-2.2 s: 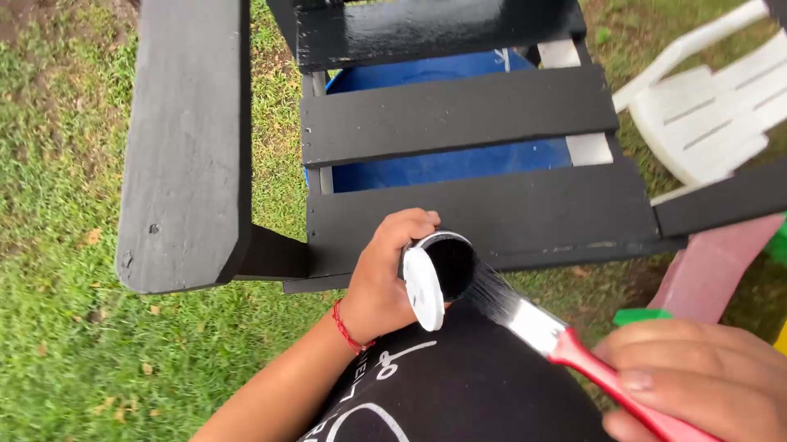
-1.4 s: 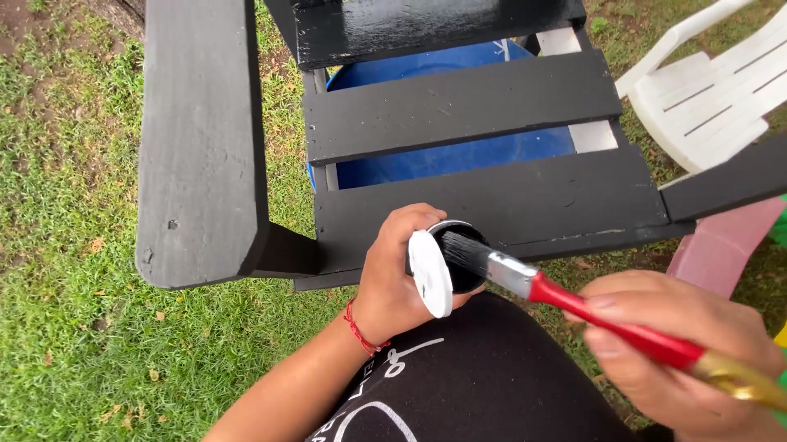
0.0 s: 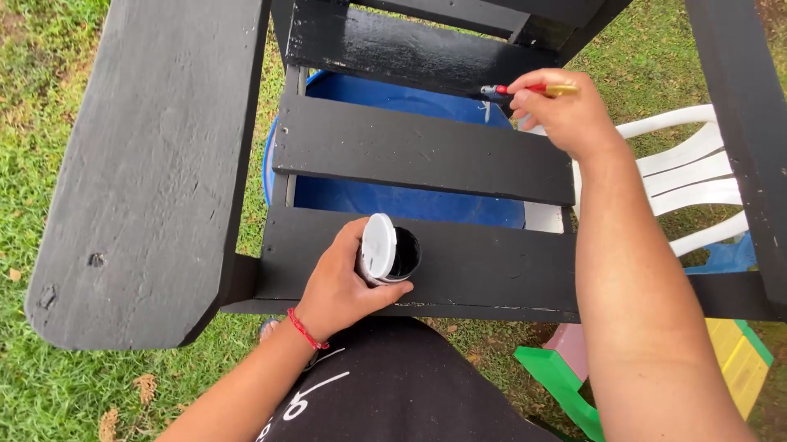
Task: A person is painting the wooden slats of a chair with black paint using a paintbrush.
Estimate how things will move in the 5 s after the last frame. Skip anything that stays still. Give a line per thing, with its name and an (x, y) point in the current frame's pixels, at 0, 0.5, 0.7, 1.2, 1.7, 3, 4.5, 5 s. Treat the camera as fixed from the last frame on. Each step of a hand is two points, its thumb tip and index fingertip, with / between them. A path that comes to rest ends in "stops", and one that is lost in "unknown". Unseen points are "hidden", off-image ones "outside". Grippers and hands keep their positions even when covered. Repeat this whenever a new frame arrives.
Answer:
red-handled paintbrush: (523, 90) (514, 78) (525, 81) (478, 73) (427, 69) (413, 60) (359, 65) (371, 76)
small black paint jar with white flip lid: (389, 253) (387, 251) (388, 252) (388, 252) (386, 252) (377, 249) stops
left hand: (406, 288)/(380, 224) (405, 287)/(378, 223) (405, 287)/(380, 224) (405, 289)/(379, 224) (404, 289)/(380, 225) (399, 288)/(367, 222) (390, 292)/(367, 237) (391, 291)/(358, 227)
right hand: (518, 95)/(507, 95) (507, 81)/(499, 81) (525, 88)/(506, 94) (473, 80)/(461, 84) (426, 73)/(416, 84) (404, 75)/(403, 74) (368, 71)/(382, 56) (378, 83)/(407, 76)

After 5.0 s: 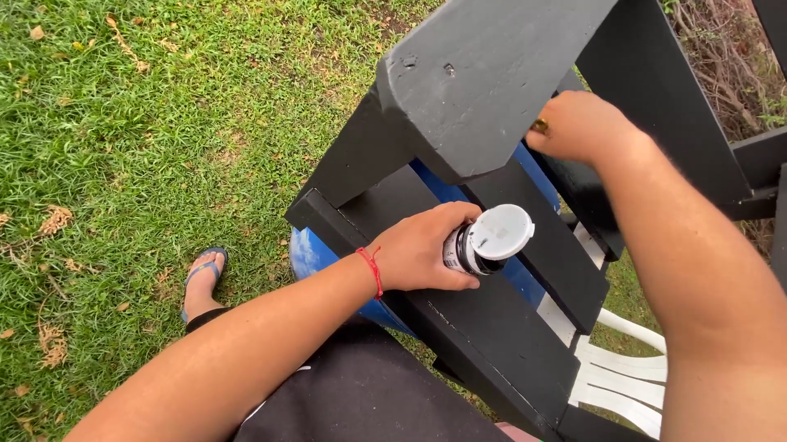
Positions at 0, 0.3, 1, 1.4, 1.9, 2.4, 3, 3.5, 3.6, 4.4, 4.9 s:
red-handled paintbrush: (539, 125) (547, 113) hidden hidden hidden hidden hidden hidden hidden (574, 160) (611, 201)
left hand: (479, 284)/(482, 216) (481, 286)/(485, 218) (478, 281)/(480, 213) (477, 278)/(479, 210) (476, 278)/(481, 208) (475, 279)/(478, 211) (474, 280)/(477, 210) (477, 277)/(478, 209) (477, 275)/(478, 208) (489, 286)/(492, 218) (488, 298)/(493, 232)
right hand: (538, 134)/(565, 145) (541, 111)/(563, 117) (525, 94)/(544, 97) (517, 137)/(533, 141) (511, 140)/(526, 143) (503, 129)/(518, 131) (496, 127)/(511, 128) (495, 82)/(512, 83) (491, 61)/(508, 63) (572, 164)/(569, 162) (606, 206)/(598, 203)

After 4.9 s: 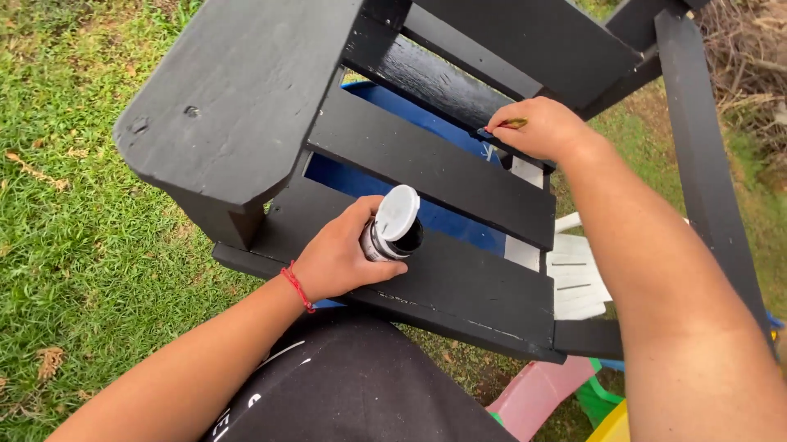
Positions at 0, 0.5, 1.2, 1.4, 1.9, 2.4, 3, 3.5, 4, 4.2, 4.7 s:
red-handled paintbrush: (500, 125) (556, 124) (532, 155) (530, 140) (523, 163) (517, 159) (535, 164) (534, 168) (523, 173) (524, 171) (549, 188)
right hand: (497, 132)/(492, 132) (557, 129)/(545, 131) (530, 153)/(531, 153) (529, 138)/(527, 140) (522, 158)/(515, 152) (514, 157)/(508, 150) (532, 162)/(524, 162) (528, 165)/(524, 156) (520, 171)/(510, 164) (521, 166)/(512, 160) (547, 181)/(543, 174)

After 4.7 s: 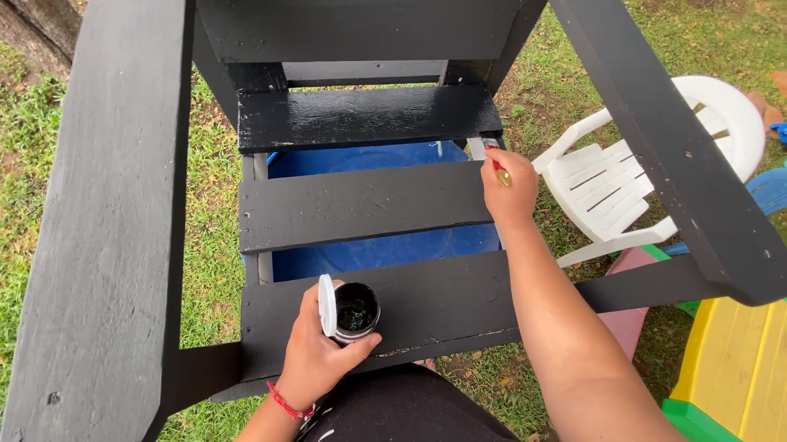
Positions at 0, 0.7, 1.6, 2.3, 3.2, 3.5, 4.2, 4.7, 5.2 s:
red-handled paintbrush: (496, 165) (480, 139) (494, 144) (489, 147) (471, 138) (487, 131) (519, 112) (502, 121) (491, 132)
right hand: (489, 159)/(483, 153) (473, 141)/(466, 137) (496, 136)/(493, 138) (491, 145)/(490, 150) (473, 136)/(473, 145) (489, 128)/(487, 135) (524, 110)/(524, 122) (499, 123)/(492, 129) (496, 131)/(493, 142)

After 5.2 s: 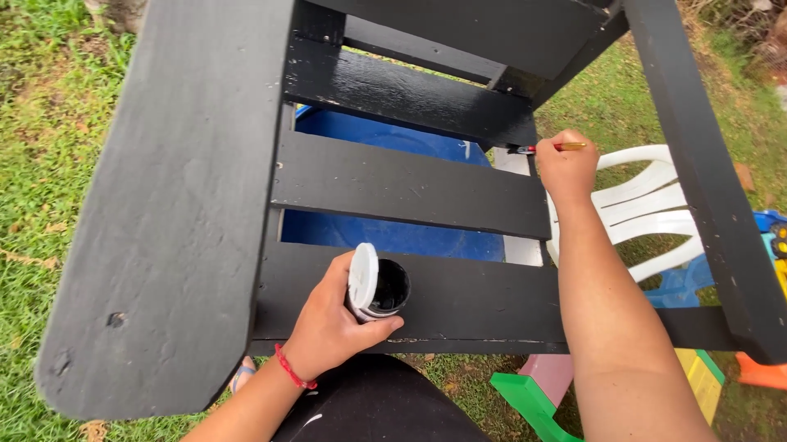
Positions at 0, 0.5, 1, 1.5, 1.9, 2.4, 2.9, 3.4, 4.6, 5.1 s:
red-handled paintbrush: (545, 149) (459, 126) (420, 122) (407, 126) (420, 138) (428, 91) (343, 51) (369, 33) (523, 41) (531, 80)
right hand: (548, 149)/(545, 159) (456, 122)/(446, 130) (415, 121)/(409, 129) (396, 124)/(393, 124) (407, 135)/(407, 132) (425, 97)/(414, 98) (338, 48)/(335, 71) (364, 33)/(359, 43) (529, 40)/(528, 44) (535, 82)/(520, 89)

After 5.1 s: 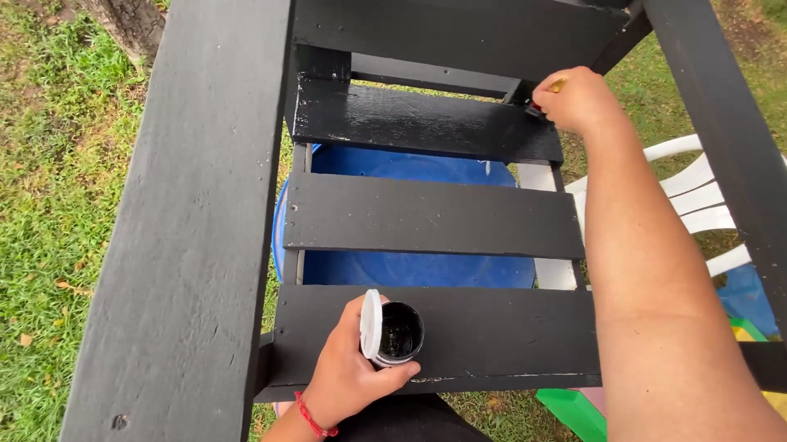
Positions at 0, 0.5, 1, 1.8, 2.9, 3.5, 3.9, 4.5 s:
red-handled paintbrush: (545, 96) (447, 63) (446, 82) (461, 90) (472, 88) (462, 80) (529, 88) (493, 76)
right hand: (550, 98)/(534, 106) (450, 50)/(443, 55) (447, 83)/(437, 92) (469, 86)/(457, 89) (484, 74)/(479, 88) (461, 71)/(457, 78) (536, 82)/(523, 92) (494, 65)/(489, 70)

